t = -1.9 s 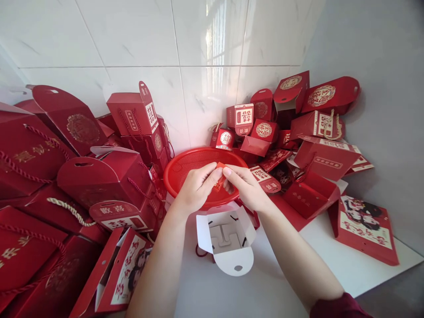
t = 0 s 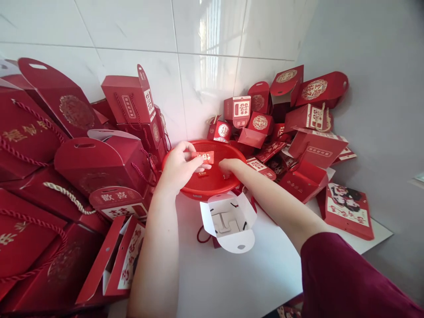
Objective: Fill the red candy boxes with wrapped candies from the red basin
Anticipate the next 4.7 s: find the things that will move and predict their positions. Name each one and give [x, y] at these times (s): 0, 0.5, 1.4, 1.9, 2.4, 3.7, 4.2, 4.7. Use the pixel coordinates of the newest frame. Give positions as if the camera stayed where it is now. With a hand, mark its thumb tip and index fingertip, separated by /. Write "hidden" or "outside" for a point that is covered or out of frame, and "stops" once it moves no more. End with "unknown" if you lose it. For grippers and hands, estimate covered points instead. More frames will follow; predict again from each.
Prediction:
orange-red candy packet with gold lettering: [205, 158] [200, 157] [190, 160] [198, 163] [199, 157] [216, 158] [221, 165] [216, 166]
left hand: [206, 157]/[197, 154] [208, 156]/[205, 152] [205, 159]/[211, 156] [220, 161]/[218, 169] [205, 144]/[205, 154] [221, 146]/[219, 162] [227, 154]/[221, 169] [223, 157]/[214, 169]
right hand: [220, 176]/[223, 174] [222, 178]/[224, 175] [225, 156]/[226, 162] [225, 163]/[227, 169] [224, 165]/[224, 171] [224, 160]/[220, 169] [225, 159]/[230, 171] [226, 157]/[231, 170]

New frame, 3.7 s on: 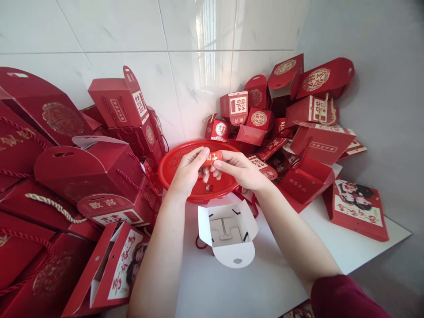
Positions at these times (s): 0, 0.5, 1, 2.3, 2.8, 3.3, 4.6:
orange-red candy packet with gold lettering: [211, 159] [217, 166] [212, 167] [232, 200] [227, 244] stops
left hand: [211, 148]/[211, 164] [218, 156]/[213, 172] [215, 158]/[207, 172] [214, 171]/[210, 172] unknown
right hand: [214, 163]/[211, 173] [217, 161]/[223, 173] [217, 159]/[224, 172] [248, 186]/[245, 192] [238, 196]/[231, 200] [242, 184]/[240, 187] [212, 168]/[209, 167]

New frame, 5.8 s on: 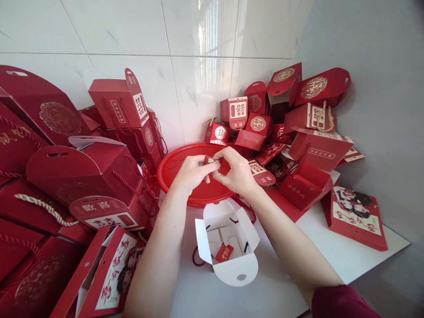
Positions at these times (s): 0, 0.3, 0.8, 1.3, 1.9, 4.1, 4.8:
small red and white wrapped candy: [211, 162] [213, 155] [221, 157] [214, 160] [215, 160] hidden hidden
orange-red candy packet with gold lettering: [210, 191] [210, 191] [210, 191] [210, 191] hidden hidden [212, 162]
left hand: [221, 163]/[217, 170] [216, 153]/[220, 154] [220, 157]/[222, 160] [211, 158]/[213, 160] [215, 152]/[220, 157] [192, 177]/[190, 174] [213, 169]/[213, 169]
right hand: [216, 168]/[214, 162] [225, 150]/[223, 156] [225, 150]/[229, 161] [220, 154]/[222, 166] [217, 163]/[210, 154] unknown

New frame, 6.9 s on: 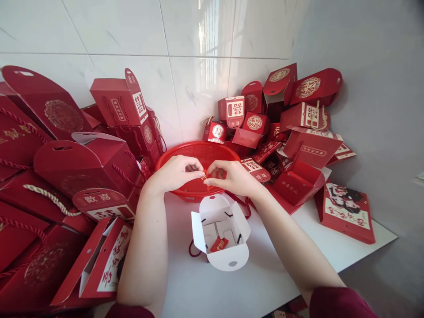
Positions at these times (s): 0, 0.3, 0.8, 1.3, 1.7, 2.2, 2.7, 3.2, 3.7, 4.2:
orange-red candy packet with gold lettering: [206, 178] [214, 165] [209, 167] [212, 181] [211, 184] [215, 180] [212, 185] [211, 186] [213, 184] [213, 182]
left hand: [205, 174]/[203, 177] [214, 167]/[208, 164] [209, 164]/[205, 173] [210, 181]/[205, 183] [210, 187]/[203, 191] [214, 179]/[208, 183] [210, 186]/[203, 189] [208, 187]/[205, 189] [208, 182]/[206, 185] [207, 180]/[207, 184]
right hand: [206, 182]/[210, 179] [208, 175]/[211, 173] [210, 170]/[213, 174] [210, 177]/[221, 185] [212, 178]/[222, 187] [216, 174]/[228, 185] [213, 182]/[216, 186] [212, 181]/[214, 187] [215, 181]/[218, 185] [216, 180]/[217, 183]

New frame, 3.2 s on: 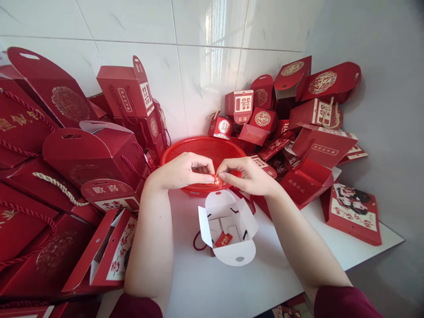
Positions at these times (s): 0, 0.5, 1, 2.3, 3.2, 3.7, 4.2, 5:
orange-red candy packet with gold lettering: [217, 181] [218, 179] [219, 177] [222, 183] [229, 233] stops
left hand: [218, 181]/[213, 183] [216, 176]/[215, 179] [216, 174]/[215, 178] [210, 169]/[210, 168] [195, 173]/[195, 173] [195, 168]/[194, 170] [194, 164]/[193, 166] [198, 159]/[199, 164]
right hand: [221, 176]/[223, 181] [224, 176]/[227, 179] [225, 174]/[227, 178] [232, 179]/[235, 183] [205, 180]/[198, 179] [206, 193]/[198, 198] [195, 189]/[186, 192] [207, 179]/[205, 177]

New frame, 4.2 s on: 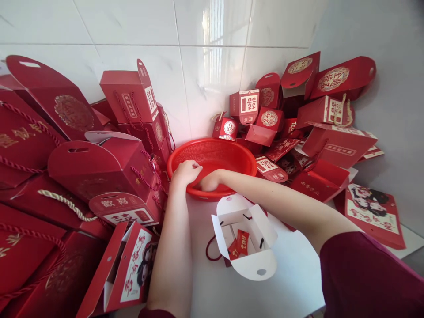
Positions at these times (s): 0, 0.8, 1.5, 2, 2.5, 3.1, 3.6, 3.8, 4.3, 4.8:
small red and white wrapped candy: hidden [213, 181] [216, 167] [224, 168] [223, 170] [215, 167] hidden hidden hidden hidden
left hand: [201, 168]/[200, 170] [206, 163]/[207, 168] [218, 168]/[216, 173] [224, 168]/[221, 174] [222, 171]/[220, 177] [221, 169]/[212, 177] [226, 168]/[218, 168] [228, 169]/[219, 171] [250, 205]/[253, 192] [240, 206]/[238, 189]
right hand: [204, 194]/[194, 197] [218, 184]/[215, 182] [217, 173]/[216, 168] [220, 173]/[220, 169] [221, 175]/[220, 172] [215, 172]/[217, 169] [222, 173]/[218, 167] [224, 173]/[219, 168] [241, 212]/[251, 223] [237, 245]/[235, 239]

